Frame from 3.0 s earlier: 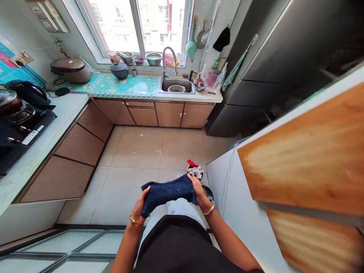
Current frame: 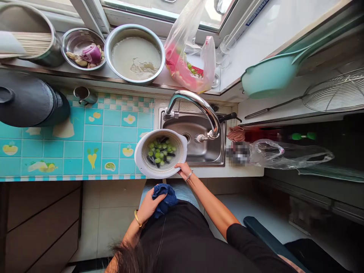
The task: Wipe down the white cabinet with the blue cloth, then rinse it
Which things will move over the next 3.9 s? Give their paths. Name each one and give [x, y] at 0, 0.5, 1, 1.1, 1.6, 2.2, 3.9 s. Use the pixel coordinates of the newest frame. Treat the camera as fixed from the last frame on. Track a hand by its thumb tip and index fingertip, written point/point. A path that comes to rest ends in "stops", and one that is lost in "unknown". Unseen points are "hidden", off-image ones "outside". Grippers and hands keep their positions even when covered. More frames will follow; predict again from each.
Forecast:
dark blue cloth: [165, 199] [142, 196] [135, 175] [141, 171] [188, 169] [199, 152] [189, 141]
white colander basket with grapes: [161, 153] [120, 146] [106, 137] stops
left hand: [167, 192]/[166, 189] [144, 188]/[144, 187] [138, 167]/[137, 166] [144, 163]/[143, 162] [192, 162]/[185, 161] [206, 148]/[199, 146] [183, 133]/[183, 133]
right hand: [175, 157]/[173, 159] [138, 155]/[140, 148] [129, 149]/[135, 139] [143, 150]/[144, 142] [224, 147]/[231, 145] [218, 150]/[214, 148] [195, 137]/[191, 137]

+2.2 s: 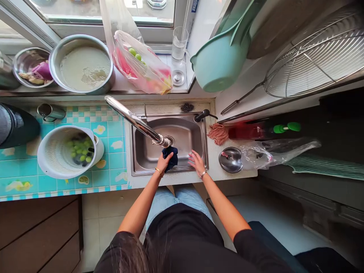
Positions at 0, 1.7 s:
dark blue cloth: [170, 157] [163, 145]
left hand: [174, 152]/[172, 151] [157, 137]/[159, 137]
right hand: [194, 153]/[193, 150] [168, 141]/[164, 141]

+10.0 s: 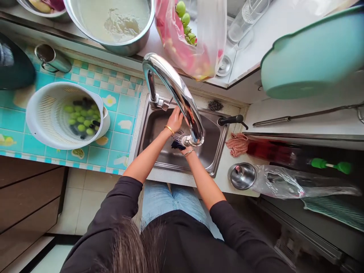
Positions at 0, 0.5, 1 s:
dark blue cloth: [178, 144] [188, 145] hidden
right hand: [181, 131]/[177, 133] [187, 140]/[187, 136] [197, 154]/[197, 143]

